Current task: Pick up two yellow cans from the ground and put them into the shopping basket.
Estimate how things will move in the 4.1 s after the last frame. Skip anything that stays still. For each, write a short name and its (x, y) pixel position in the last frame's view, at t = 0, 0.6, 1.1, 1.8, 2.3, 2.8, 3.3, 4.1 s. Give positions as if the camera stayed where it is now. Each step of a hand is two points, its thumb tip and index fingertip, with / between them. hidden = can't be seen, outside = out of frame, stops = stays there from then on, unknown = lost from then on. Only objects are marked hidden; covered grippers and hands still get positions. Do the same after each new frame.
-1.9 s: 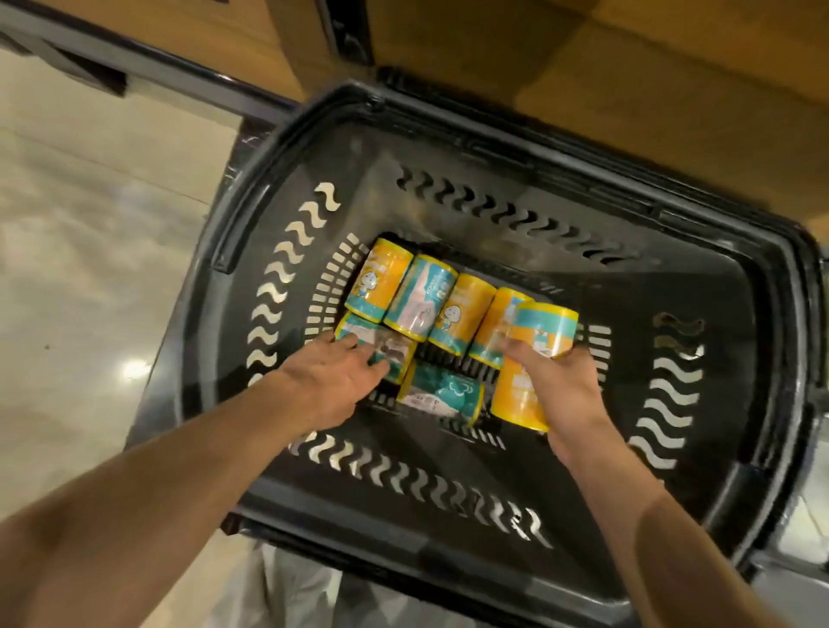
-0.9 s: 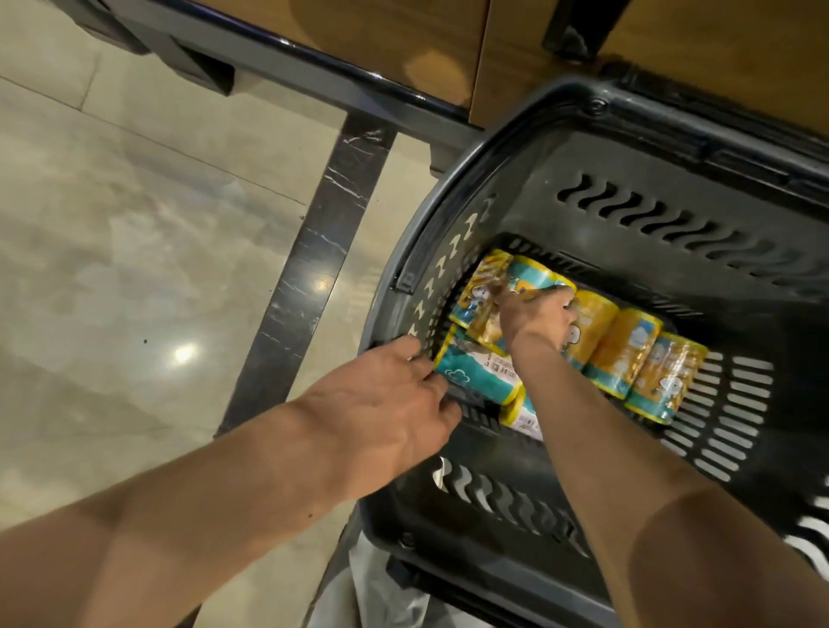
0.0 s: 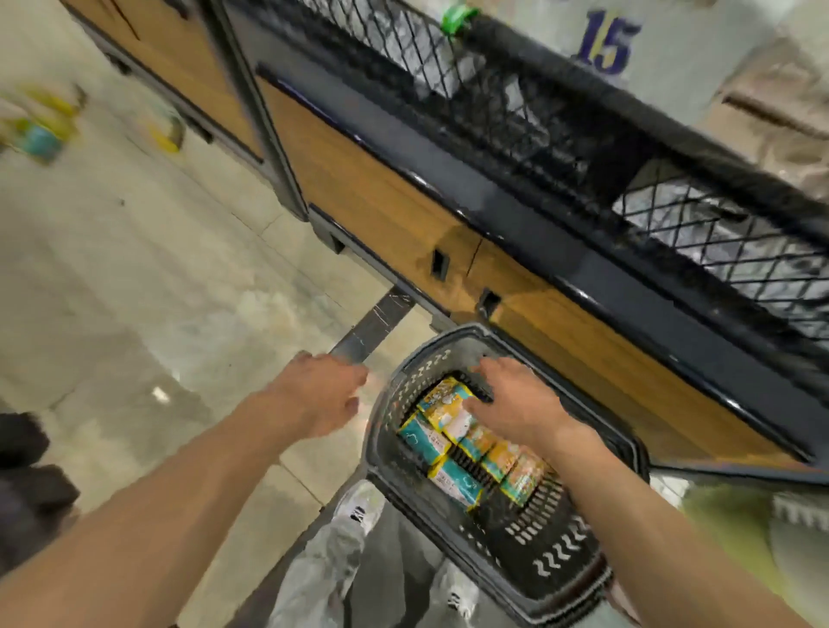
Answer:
left hand: (359, 395)/(361, 379) outside outside outside outside outside outside (20, 103)/(16, 108)
right hand: (463, 395)/(474, 363) (118, 289)/(169, 202) outside outside outside outside outside (125, 97)/(141, 101)

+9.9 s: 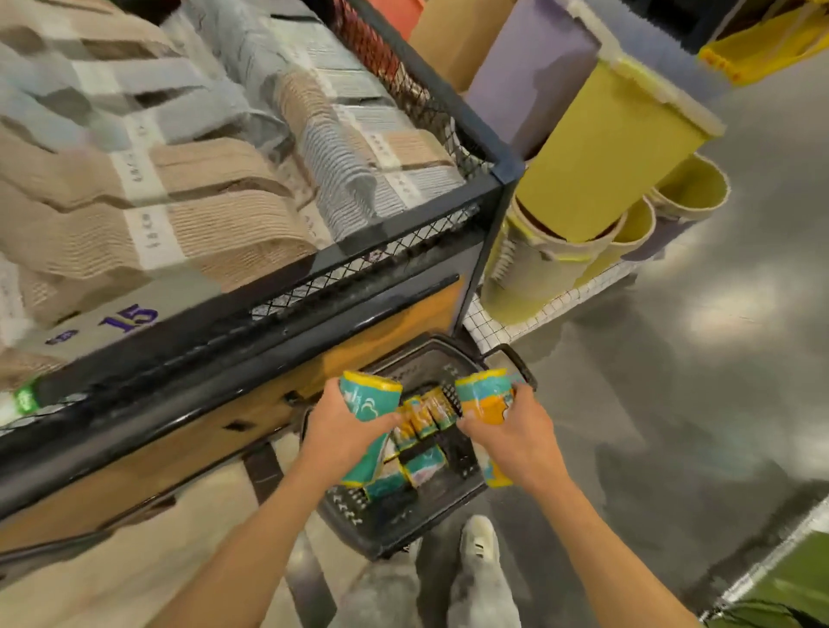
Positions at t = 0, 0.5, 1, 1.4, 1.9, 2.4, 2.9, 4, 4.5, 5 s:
teal can with yellow lid: (365, 421) (379, 431) (388, 437) (388, 427) (389, 424) (392, 418) (392, 429) (392, 429) (392, 429) hidden
orange can with teal band: (490, 421) (451, 395) (430, 412) (420, 417) (426, 422) (422, 419) (418, 420) (417, 423) (417, 423) hidden
left hand: (402, 414)/(358, 390) (401, 403)/(370, 413) (405, 416)/(373, 426) (402, 417)/(375, 423) (401, 413)/(372, 409) (398, 407)/(384, 406) (386, 441)/(379, 425) (349, 442)/(327, 423) (152, 555)/(61, 536) unknown
right hand: (461, 418)/(497, 398) (430, 398)/(451, 383) (415, 412)/(434, 400) (405, 415)/(428, 400) (413, 422)/(430, 406) (411, 419)/(428, 404) (405, 421)/(424, 403) (388, 404)/(383, 392) (246, 466)/(238, 450) unknown

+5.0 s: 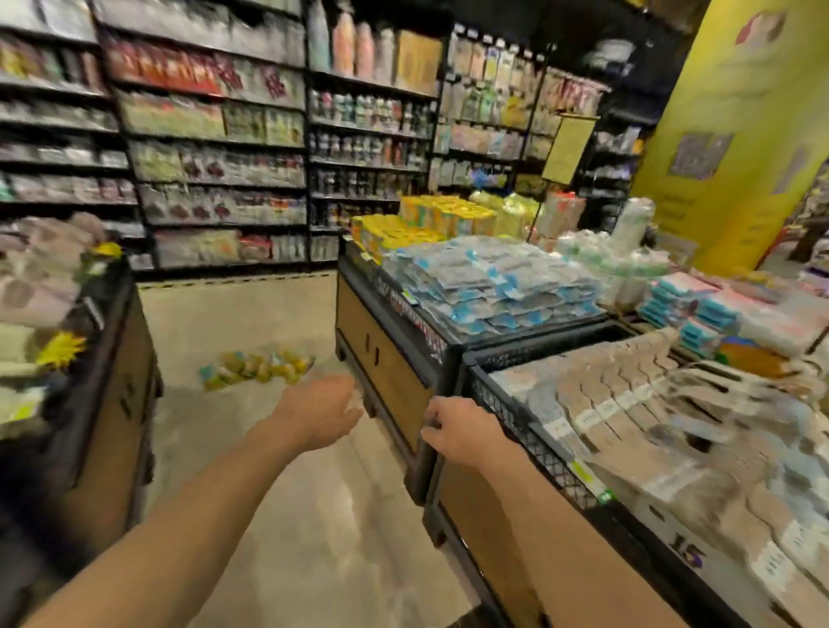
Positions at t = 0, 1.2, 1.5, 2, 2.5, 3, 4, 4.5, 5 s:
teal can with yellow lid: (210, 377) (210, 377) (210, 377) (210, 377) (210, 377) (210, 377) (210, 377) (205, 374) (204, 345)
orange can with teal band: hidden (229, 360) (229, 360) (229, 360) (229, 360) (229, 360) (229, 360) (227, 360) (228, 340)
left hand: (363, 406)/(357, 385) (203, 265)/(199, 262) (197, 248)/(193, 246) (184, 231)/(180, 231) (188, 221)/(182, 221) (191, 256)/(186, 260) (210, 368)/(195, 375) (213, 369)/(197, 376) (212, 342)/(200, 344)
right hand: (423, 428)/(428, 423) (260, 266)/(262, 266) (240, 245)/(245, 245) (225, 223)/(230, 224) (224, 219)/(227, 221) (224, 250)/(231, 253) (222, 356)/(235, 355) (220, 362)/(234, 358) (222, 339)/(231, 340)

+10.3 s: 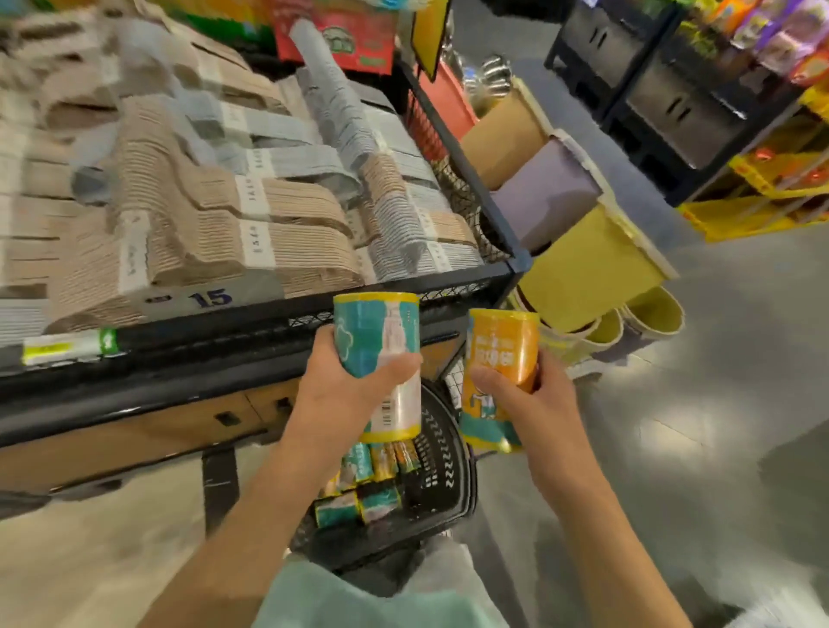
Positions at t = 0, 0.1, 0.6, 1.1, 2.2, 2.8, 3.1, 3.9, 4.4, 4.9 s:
teal can with yellow lid: (378, 366) (404, 358) (414, 392) (369, 461) (350, 510) (349, 513) (349, 509) (339, 517) (339, 517) hidden
orange can with teal band: (499, 379) (505, 363) (485, 378) (424, 446) (381, 501) (375, 506) (375, 503) (390, 492) hidden hidden
left hand: (417, 355)/(374, 328) (437, 346)/(389, 325) (434, 384)/(391, 377) (387, 466)/(358, 450) (344, 528)/(346, 489) (340, 527)/(346, 490) (341, 525)/(345, 491) (325, 474)/(306, 459) outside unknown
right hand: (469, 370)/(493, 349) (476, 356)/(497, 336) (470, 376)/(475, 353) (412, 457)/(418, 428) (391, 509)/(373, 482) (384, 513)/(368, 488) (379, 509)/(369, 484) (354, 458)/(346, 439) (133, 620)/(119, 578) unknown

